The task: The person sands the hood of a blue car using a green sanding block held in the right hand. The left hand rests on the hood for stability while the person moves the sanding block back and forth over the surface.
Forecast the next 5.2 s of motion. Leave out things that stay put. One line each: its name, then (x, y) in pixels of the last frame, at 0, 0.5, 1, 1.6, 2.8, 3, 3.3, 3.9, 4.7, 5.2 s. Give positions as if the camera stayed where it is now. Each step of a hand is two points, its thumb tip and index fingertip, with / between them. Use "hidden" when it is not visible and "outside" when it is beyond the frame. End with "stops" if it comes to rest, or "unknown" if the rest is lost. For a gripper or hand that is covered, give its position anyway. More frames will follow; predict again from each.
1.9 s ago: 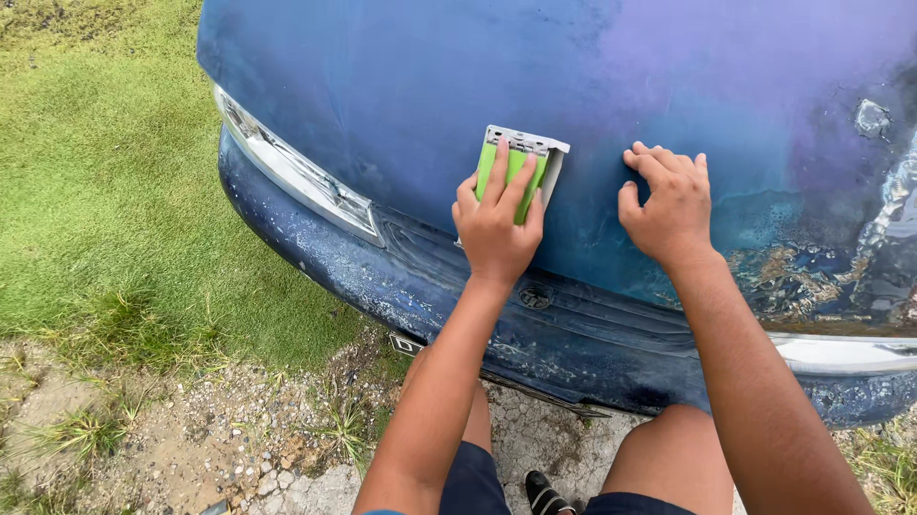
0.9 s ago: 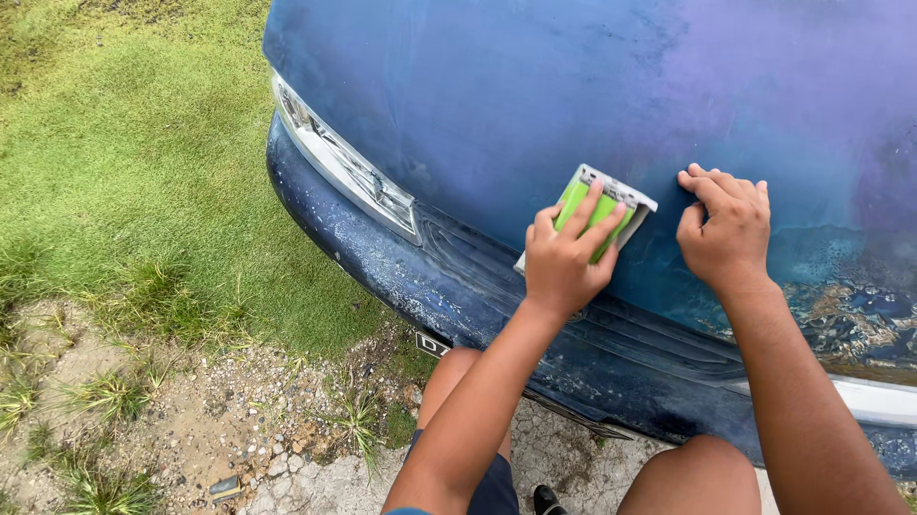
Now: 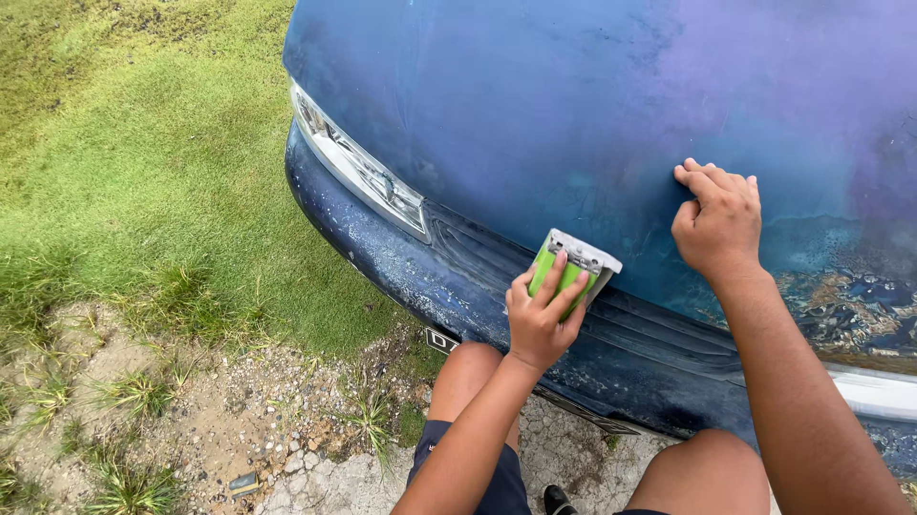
green sanding block: (563, 283) (571, 241) (592, 213) (624, 219) (755, 226) (739, 290) (761, 264) (763, 267) (766, 220) (738, 275)
left hand: (582, 292)/(587, 277) (588, 247)/(595, 227) (610, 216)/(621, 184) (638, 227)/(655, 200) (771, 234)/(806, 209) (748, 305)/(781, 288) (777, 277)/(815, 259) (782, 279)/(816, 258) (800, 223)/(830, 195) (754, 288)/(791, 269)
right hand: (698, 202)/(676, 175) (698, 204)/(675, 177) (824, 222)/(817, 203) (902, 254)/(896, 247) outside/(905, 259) outside/(904, 261) outside/(907, 263) (901, 263)/(894, 259) (893, 264)/(892, 257) (893, 258)/(890, 258)

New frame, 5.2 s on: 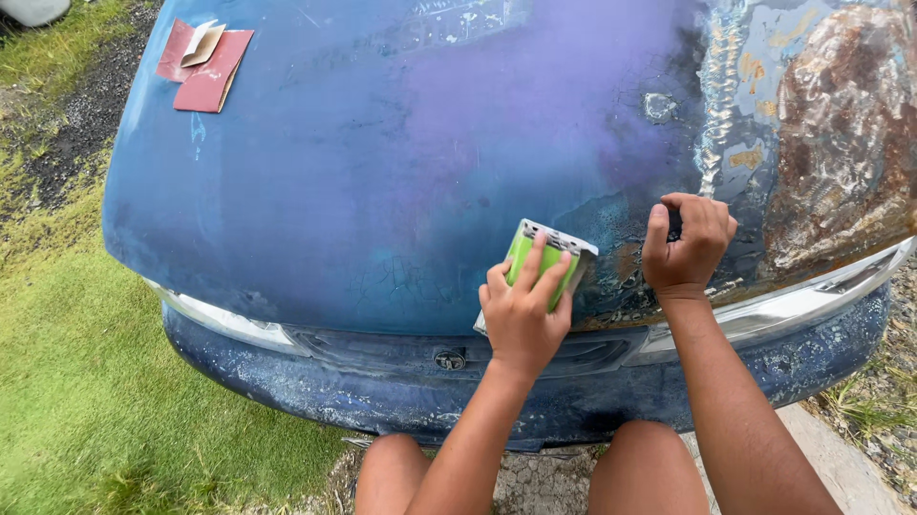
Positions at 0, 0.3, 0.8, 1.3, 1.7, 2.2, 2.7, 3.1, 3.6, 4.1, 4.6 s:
green sanding block: (536, 279) (526, 247) (519, 226) (511, 320) (502, 238) (492, 242) (485, 328) (472, 244) (478, 262) (482, 319) (478, 285)
left hand: (557, 283)/(569, 257) (549, 248)/(556, 217) (546, 221)/(551, 192) (531, 330)/(546, 310) (522, 243)/(528, 213) (514, 239)/(516, 208) (507, 334)/(508, 312) (492, 243)/(492, 212) (503, 259)/(501, 231) (507, 322)/(507, 300) (505, 288)/(505, 259)

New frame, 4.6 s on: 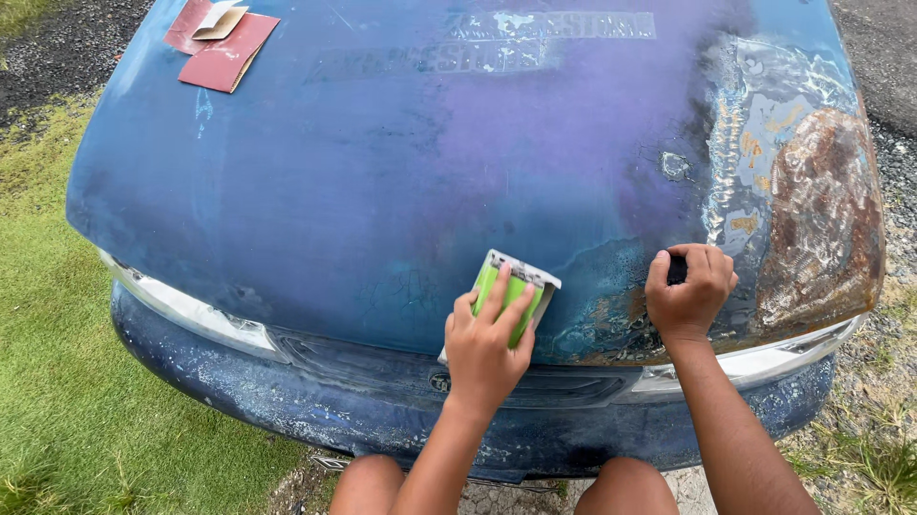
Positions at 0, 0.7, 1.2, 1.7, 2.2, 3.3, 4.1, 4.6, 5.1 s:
green sanding block: (502, 312) (497, 307) (523, 273) (522, 246) (513, 331) (544, 250) (555, 321) (564, 250) (561, 333)
left hand: (527, 318)/(533, 290) (521, 316)/(528, 286) (548, 279)/(556, 249) (547, 245)/(549, 215) (531, 343)/(545, 319) (568, 254)/(576, 219) (569, 336)/(584, 304) (585, 250)/(593, 214) (581, 343)/(598, 316)
right hand: (667, 256)/(671, 254) (672, 256)/(672, 258) (678, 257)/(679, 261) (670, 257)/(670, 264) (666, 257)/(667, 263) (664, 266)/(668, 265) (670, 265)/(666, 269) (688, 259)/(675, 270) (687, 263)/(673, 269)

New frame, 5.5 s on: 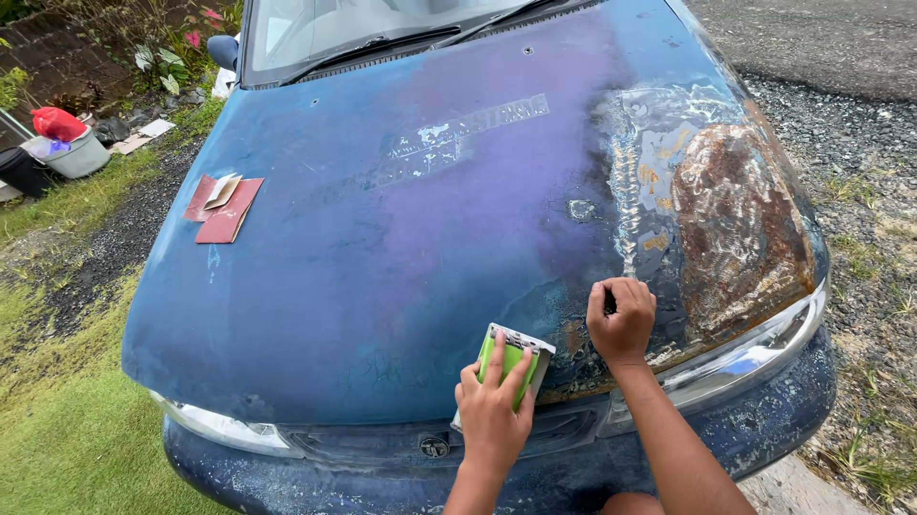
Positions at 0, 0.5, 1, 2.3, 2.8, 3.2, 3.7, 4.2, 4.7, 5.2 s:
green sanding block: (504, 381) (517, 325) (511, 316) (503, 352) (504, 391) (499, 301) (508, 348) (509, 397) (496, 363) (487, 315)
left hand: (526, 387)/(530, 353) (537, 325)/(539, 289) (531, 314)/(532, 286) (524, 355)/(526, 327) (523, 398)/(532, 373) (519, 303)/(517, 267) (522, 359)/(532, 330) (528, 411)/(533, 380) (512, 373)/(516, 339) (504, 320)/(502, 283)

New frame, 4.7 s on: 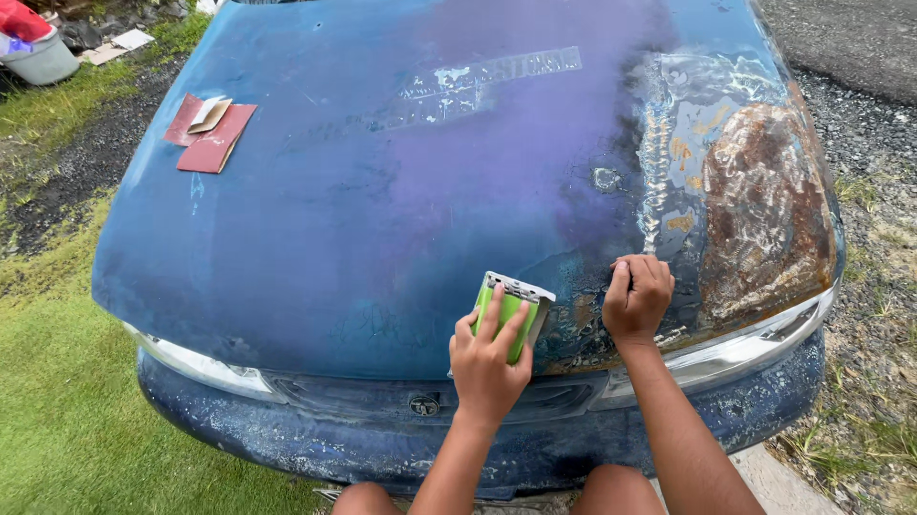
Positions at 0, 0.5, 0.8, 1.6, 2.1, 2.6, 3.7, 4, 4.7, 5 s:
green sanding block: (503, 328) (498, 278) (494, 305) (507, 263) (533, 240) (532, 164) (519, 160) (528, 219) (508, 151) (513, 208)
left hand: (518, 339)/(528, 306) (516, 284)/(518, 245) (518, 310)/(513, 271) (544, 262)/(521, 223) (442, 196)/(447, 176) (441, 178)/(446, 179) (443, 169)/(440, 183) stops
right hand: (627, 264)/(612, 275) (626, 262)/(613, 273) (622, 260)/(614, 272) (618, 255)/(614, 266) (509, 255)/(532, 207) (516, 173)/(522, 136) (503, 172)/(510, 133) (512, 233)/(517, 193) (492, 161)/(497, 126) (497, 223)/(502, 183)

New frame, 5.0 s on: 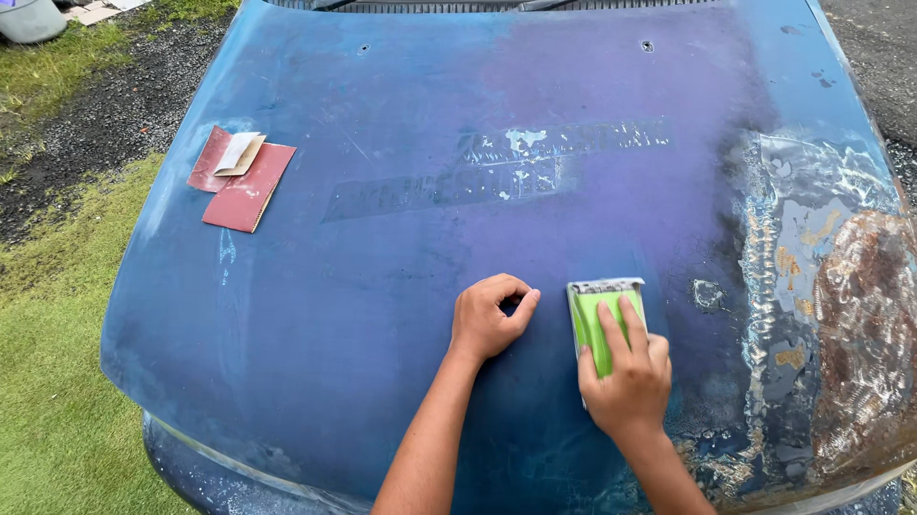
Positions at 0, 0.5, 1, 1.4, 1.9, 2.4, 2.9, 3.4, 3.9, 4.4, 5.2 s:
green sanding block: (612, 339) (611, 290) (600, 241) (607, 362) (609, 356) (596, 276) (594, 237) (594, 291) (603, 370) (602, 361) (597, 352)
left hand: (533, 292)/(528, 304) (536, 290)/(530, 303) (532, 286)/(527, 303) (540, 296)/(536, 302) (541, 292)/(538, 296) (538, 288)/(537, 290) (525, 278)/(527, 288) (529, 282)/(519, 304) (529, 282)/(512, 305) (533, 285)/(519, 307) (528, 285)/(508, 311)
right hand: (589, 350)/(601, 307) (589, 301)/(601, 258) (578, 247)/(591, 209) (584, 377)/(594, 338) (591, 377)/(596, 339) (577, 286)/(586, 246) (573, 241)/(585, 208) (573, 300)/(584, 263) (583, 387)/(588, 351) (581, 381)/(583, 343) (576, 367)/(581, 332)

